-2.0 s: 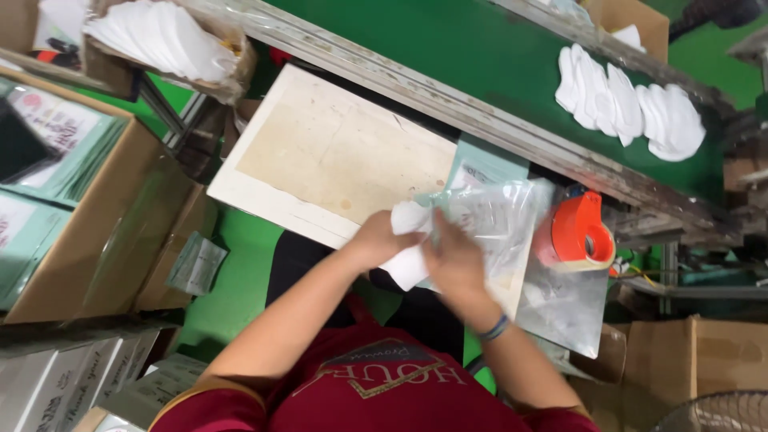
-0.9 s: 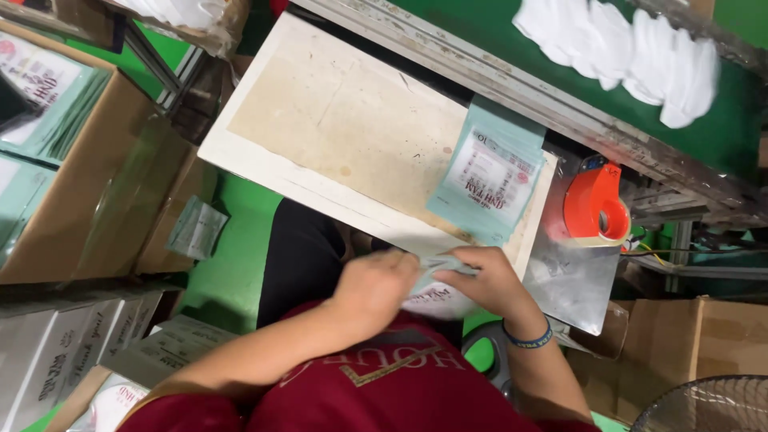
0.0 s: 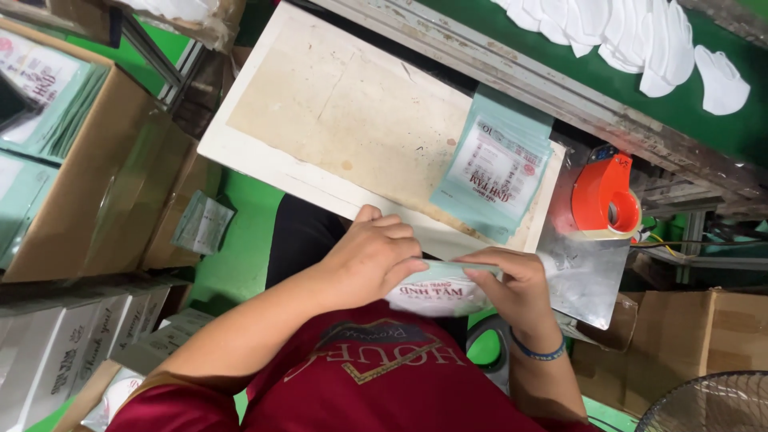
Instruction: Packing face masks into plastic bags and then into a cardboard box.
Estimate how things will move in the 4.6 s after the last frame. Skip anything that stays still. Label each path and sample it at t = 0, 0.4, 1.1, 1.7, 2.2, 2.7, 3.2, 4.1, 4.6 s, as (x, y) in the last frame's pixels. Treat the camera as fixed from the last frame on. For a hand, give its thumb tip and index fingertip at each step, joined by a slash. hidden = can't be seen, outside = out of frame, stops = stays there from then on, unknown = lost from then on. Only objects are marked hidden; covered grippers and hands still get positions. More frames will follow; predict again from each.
stack of white masks: (434, 296) (368, 122) stops
teal printed plastic bag: (434, 288) (382, 119) (365, 112) stops
stack of white masks: (554, 17) (554, 17) (563, 17) (404, 209) (414, 235) (421, 227) (444, 233) (483, 207) (488, 202)
left hand: (420, 267)/(412, 259) (406, 78)/(413, 23) (529, 54)/(516, 5) (397, 248)/(400, 188) (408, 237)/(416, 194) (405, 248)/(412, 200) (415, 276)/(426, 210) (458, 239)/(445, 169) (467, 183)/(469, 178)
right hand: (471, 269)/(465, 258) (505, 67)/(533, 36) (565, 69)/(585, 59) (419, 233)/(418, 198) (421, 228)/(425, 196) (412, 248)/(420, 226) (426, 258)/(434, 222) (465, 221)/(456, 193) (478, 218)/(455, 186)

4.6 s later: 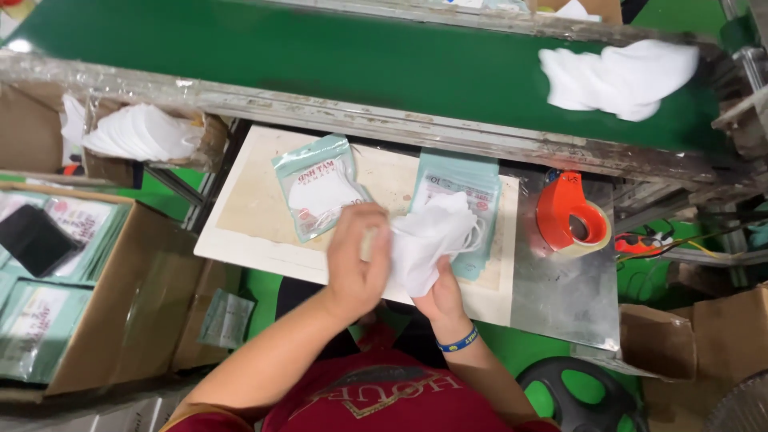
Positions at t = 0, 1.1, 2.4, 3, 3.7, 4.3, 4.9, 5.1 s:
teal printed plastic bag: (320, 186) (320, 186) (320, 186) (320, 186) (320, 186) (320, 186) (320, 186) (317, 150)
stack of white masks: (430, 240) (397, 274) (433, 328) (406, 271) (434, 279) (401, 333) (349, 236) (347, 200)
teal printed plastic bag: (458, 192) (458, 192) (458, 192) (460, 259) (413, 284) (393, 321) (348, 227) (340, 188)
left hand: (389, 229)/(389, 224) (385, 270)/(392, 251) (426, 330)/(439, 302) (400, 269)/(405, 246) (420, 298)/(436, 300) (386, 313)/(376, 281) (319, 194)/(306, 187) (329, 189)/(274, 166)
right hand: (445, 255)/(421, 230) (401, 283)/(397, 255) (468, 258)/(470, 253) (457, 253)/(444, 247) (399, 329)/(389, 301) (415, 304)/(411, 295) (370, 180)/(371, 173) (350, 170)/(360, 156)

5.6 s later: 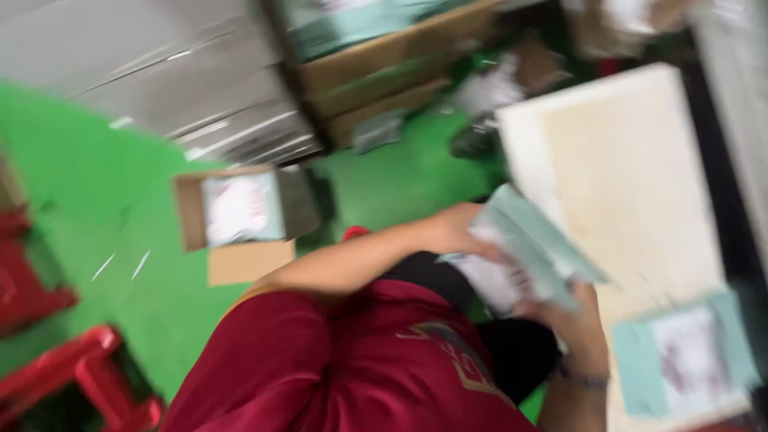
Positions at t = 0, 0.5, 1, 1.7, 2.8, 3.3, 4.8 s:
teal printed plastic bag: (546, 238) (246, 218) (253, 217) hidden hidden hidden hidden
stack of white masks: (498, 274) (233, 229) (242, 215) (312, 195) (468, 234) outside hidden
teal printed plastic bag: (516, 254) (248, 218) (251, 214) (318, 195) (466, 241) outside hidden
white printed cardboard box: (244, 216) (244, 216) (244, 216) (313, 207) (467, 235) outside (724, 239)
left hand: (495, 260)/(509, 228) (245, 220)/(244, 189) (213, 219)/(165, 209) (265, 211)/(258, 208) (463, 170)/(445, 156) (686, 136)/(646, 114) (660, 219)/(731, 152)
right hand: (518, 300)/(546, 251) (482, 270)/(479, 234) (394, 231)/(392, 204) (366, 212)/(367, 202) (481, 291)/(462, 295) outside outside

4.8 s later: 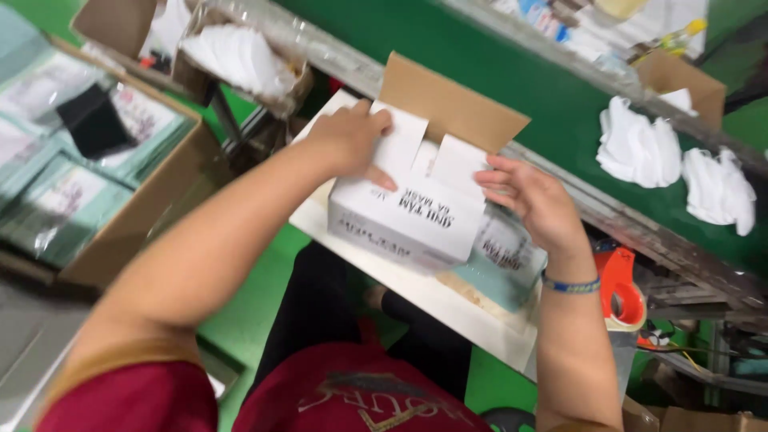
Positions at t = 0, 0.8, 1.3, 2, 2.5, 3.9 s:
white printed cardboard box: (410, 186) (429, 206) (421, 203) (412, 218) (412, 218) (415, 205)
orange tape dispenser: (618, 288) (609, 293) (662, 284) (511, 192) (488, 202) (539, 317)
left hand: (390, 197)/(391, 132) (399, 161)/(410, 147) (408, 162)/(416, 146) (457, 132)/(461, 155) (385, 122)/(378, 138) (391, 169)/(396, 118)
right hand: (532, 162)/(487, 154) (586, 286)/(621, 306) (698, 300)/(674, 283) (542, 187)/(529, 190) (512, 189)/(510, 209) (559, 308)/(545, 315)

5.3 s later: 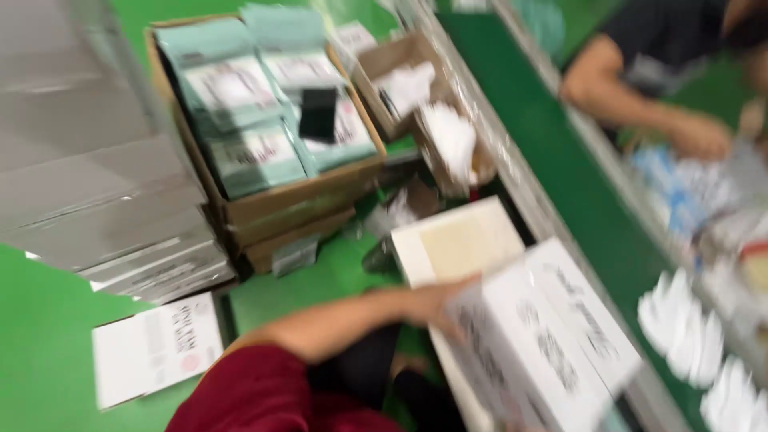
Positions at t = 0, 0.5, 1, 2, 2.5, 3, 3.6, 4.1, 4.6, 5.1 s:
white printed cardboard box: (540, 342) outside hidden hidden hidden hidden hidden hidden hidden hidden
white printed cardboard box: hidden outside outside (625, 349) (566, 330) (195, 351) (226, 317) stops
stack of white masks: (680, 330) (680, 330) (680, 330) (680, 330) (680, 330) (680, 330) (680, 330) (723, 378) (635, 398) (508, 374)
left hand: (455, 343)/(474, 273) (513, 35)/outside outside (537, 379)/(597, 329) (500, 382)/(528, 364) (232, 398)/(237, 386) (372, 337)/(379, 311) (717, 369)/(684, 328) (614, 402)/(633, 376) (488, 387)/(521, 348)
right hand: outside/(610, 382) (622, 272)/(629, 209) (294, 25)/outside (665, 325)/(687, 294) (615, 332)/(637, 302) (562, 412)/(554, 383) (581, 429)/(600, 404) (704, 407)/(729, 424) outside/(660, 413) (495, 393)/(521, 376)

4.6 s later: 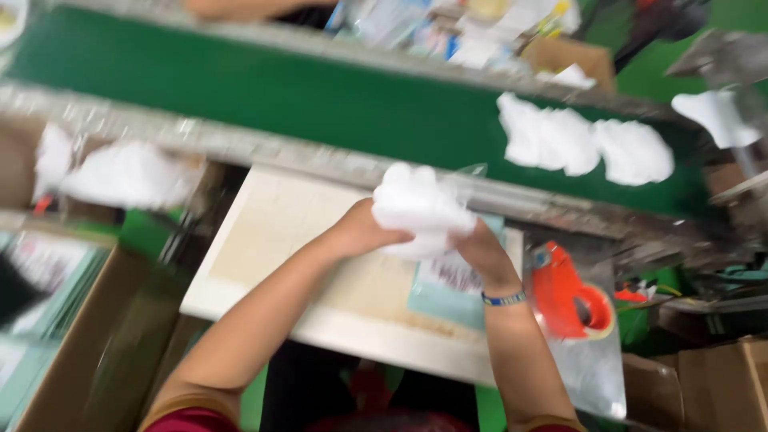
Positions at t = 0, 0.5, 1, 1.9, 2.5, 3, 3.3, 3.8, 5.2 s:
stack of white masks: (422, 212) (349, 295) (331, 352) (366, 319) (334, 286) (326, 312) (332, 307) (347, 332) (381, 361)
single white mask: hidden hidden hidden (127, 170) (332, 269) hidden hidden hidden hidden
teal printed plastic bag: (454, 278) (454, 278) (454, 278) (454, 278) (454, 278) (454, 278) (454, 278) (454, 278) (443, 338)
left hand: (408, 236)/(408, 199) (347, 319)/(341, 263) (330, 313)/(341, 291) (93, 145)/(65, 142) (301, 297)/(278, 257) (320, 335)/(311, 270) (325, 312)/(330, 280) (332, 365)/(336, 314) (379, 349)/(387, 325)
right hand: (457, 222)/(450, 198) (360, 311)/(367, 277) (359, 350)/(354, 313) (389, 314)/(383, 299) (367, 294)/(364, 276) (349, 322)/(347, 292) (362, 316)/(354, 291) (347, 349)/(346, 320) (436, 324)/(424, 317)

